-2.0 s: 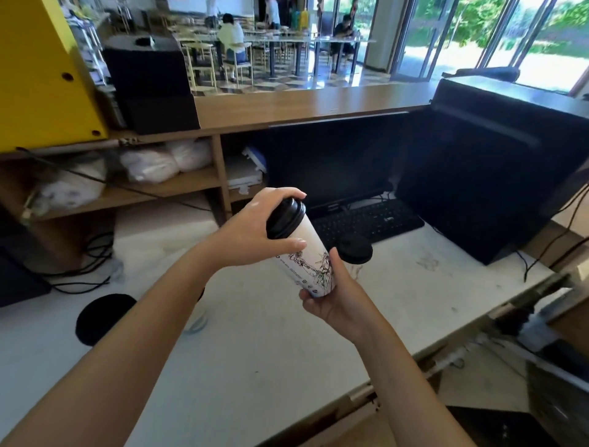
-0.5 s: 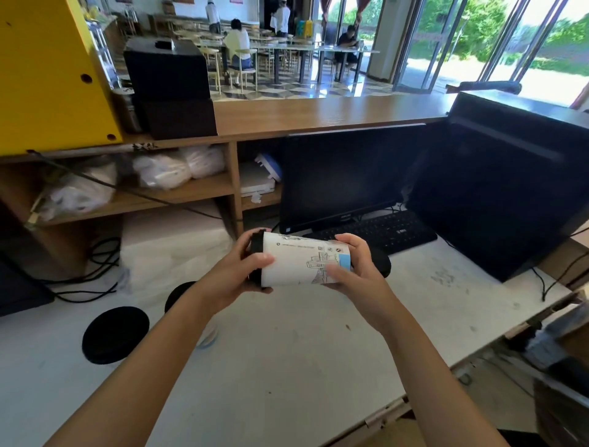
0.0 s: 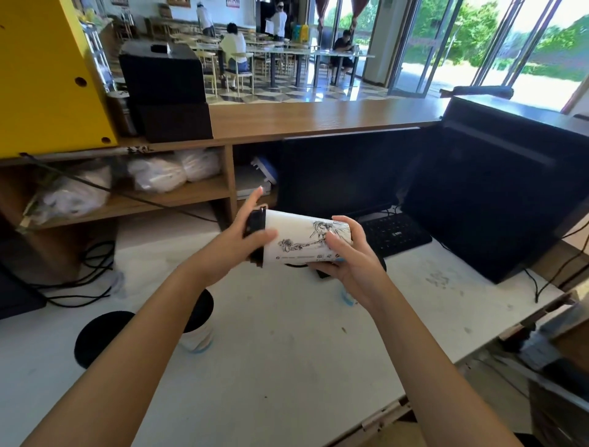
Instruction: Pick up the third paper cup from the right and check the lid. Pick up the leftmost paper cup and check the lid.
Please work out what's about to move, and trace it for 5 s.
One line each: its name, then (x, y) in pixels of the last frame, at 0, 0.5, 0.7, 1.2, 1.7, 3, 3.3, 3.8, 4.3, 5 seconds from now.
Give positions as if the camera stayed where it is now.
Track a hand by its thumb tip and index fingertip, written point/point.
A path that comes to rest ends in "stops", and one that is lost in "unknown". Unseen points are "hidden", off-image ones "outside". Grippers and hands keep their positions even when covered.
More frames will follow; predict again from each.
white paper cup with black lid: (299, 238) (297, 236) (302, 237) (311, 202) (300, 168) (300, 174) (279, 235) (251, 293) stops
white paper cup with black lid: (353, 289) (353, 289) (353, 289) (353, 289) (353, 289) (353, 289) (353, 289) (353, 289) (353, 289) (411, 230)
left hand: (282, 233)/(265, 188) (288, 237)/(277, 200) (298, 251)/(290, 196) (304, 231)/(288, 188) (316, 206)/(295, 176) (311, 182)/(295, 148) (297, 248)/(269, 215) (268, 305)/(238, 283) (266, 327)/(265, 326) (365, 290)/(352, 258)
right hand: (325, 235)/(327, 220) (335, 225)/(317, 234) (333, 224)/(316, 234) (330, 180)/(336, 179) (282, 152)/(305, 113) (286, 217)/(300, 185) (271, 273)/(280, 239) (254, 315)/(253, 295) (277, 333)/(280, 310) (357, 292)/(366, 265)

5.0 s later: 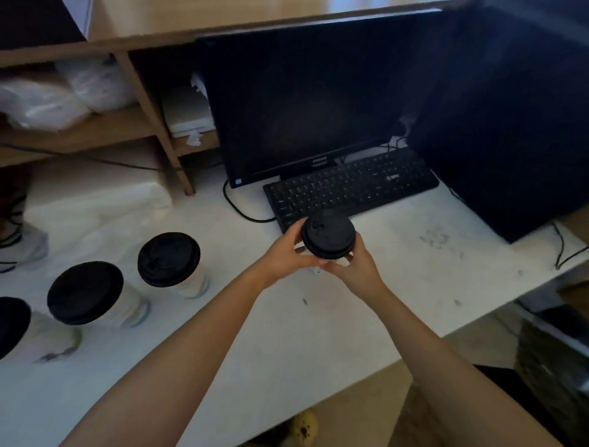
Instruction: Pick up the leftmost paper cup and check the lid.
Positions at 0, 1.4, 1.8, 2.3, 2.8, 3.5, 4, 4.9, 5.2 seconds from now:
white paper cup with black lid: (325, 240) (251, 310) (244, 313) (244, 318) (248, 314) (249, 333) (247, 328) (242, 317) (244, 312)
left hand: (327, 263)/(317, 219) (227, 280)/(244, 273) (242, 268)/(251, 260) (236, 247)/(238, 258) (239, 269)/(247, 278) (293, 289)/(293, 259) (293, 296)/(299, 270) (268, 273)/(258, 251) (273, 275)/(265, 254)
right hand: (318, 263)/(336, 227) (258, 271)/(242, 275) (267, 279)/(256, 279) (269, 294)/(279, 281) (259, 274)/(246, 282) (240, 351)/(258, 296) (236, 341)/(252, 293) (232, 337)/(243, 302) (233, 336)/(249, 292)

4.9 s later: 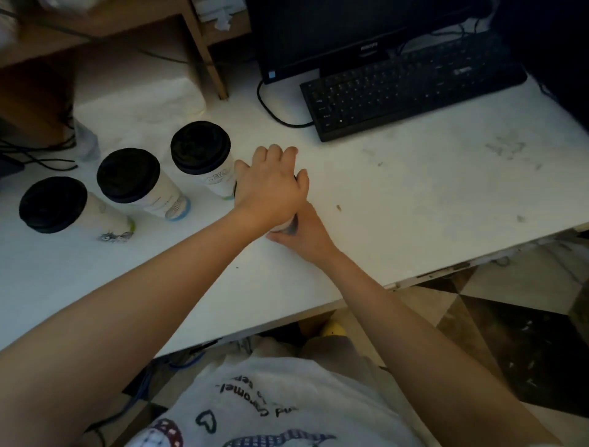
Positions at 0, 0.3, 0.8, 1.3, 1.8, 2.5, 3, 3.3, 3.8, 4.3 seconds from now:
white paper cup with black lid: (273, 212) (276, 207) (296, 78) outside outside (321, 4) outside (314, 27) (325, 1) outside
left hand: (301, 166)/(290, 145) (305, 167)/(298, 149) (341, 3)/outside outside outside (286, 10)/outside outside (268, 21)/outside (266, 24)/outside outside
right hand: (265, 232)/(277, 204) (266, 231)/(281, 193) (279, 136)/(319, 73) outside outside outside/(360, 8) outside (374, 24)/outside outside outside

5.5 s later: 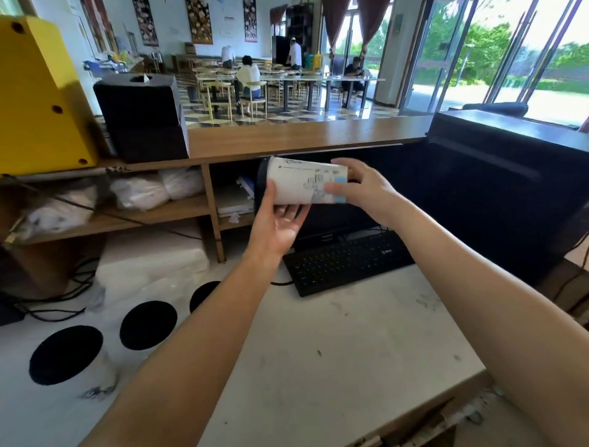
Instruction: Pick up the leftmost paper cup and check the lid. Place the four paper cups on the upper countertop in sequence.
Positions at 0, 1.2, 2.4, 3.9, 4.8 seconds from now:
white paper cup with black lid: (204, 297) (204, 297) (196, 171) (266, 112) (264, 111)
white paper cup with black lid: (303, 182) (188, 204) (137, 164) (216, 115) (216, 118)
left hand: (278, 183)/(290, 186) (203, 222)/(185, 197) (150, 182)/(137, 151) (233, 120)/(204, 110) (202, 136)/(196, 133)
right hand: (325, 188)/(331, 165) (228, 338)/(243, 294) (192, 187)/(220, 168) (256, 123)/(270, 113) (245, 126)/(255, 125)

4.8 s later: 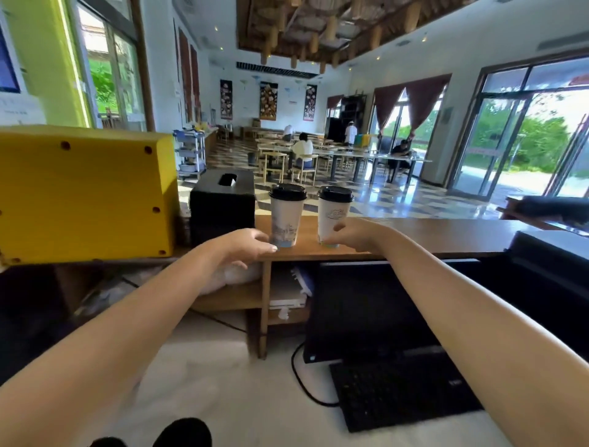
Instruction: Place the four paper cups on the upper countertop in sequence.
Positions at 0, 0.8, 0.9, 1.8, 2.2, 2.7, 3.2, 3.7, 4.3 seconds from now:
white paper cup with black lid: (184, 436) (184, 436) (184, 436) (190, 417) (273, 345) (414, 268) (442, 203) (414, 219) (408, 220)
white paper cup with black lid: (109, 442) (109, 442) (109, 442) (118, 439) (193, 346) (330, 263) (395, 207) (379, 219) (376, 219)
left hand: (277, 248)/(270, 239) outside outside outside/(129, 412) (209, 369)/(203, 318) (351, 265)/(331, 237) (409, 210)/(392, 200) (393, 220)/(371, 210) (388, 223)/(366, 211)
right hand: (320, 240)/(327, 235) outside/(238, 430) outside (165, 443)/(198, 396) (250, 365)/(279, 331) (404, 273)/(401, 252) (431, 205)/(441, 194) (403, 219)/(415, 212) (399, 223)/(409, 219)

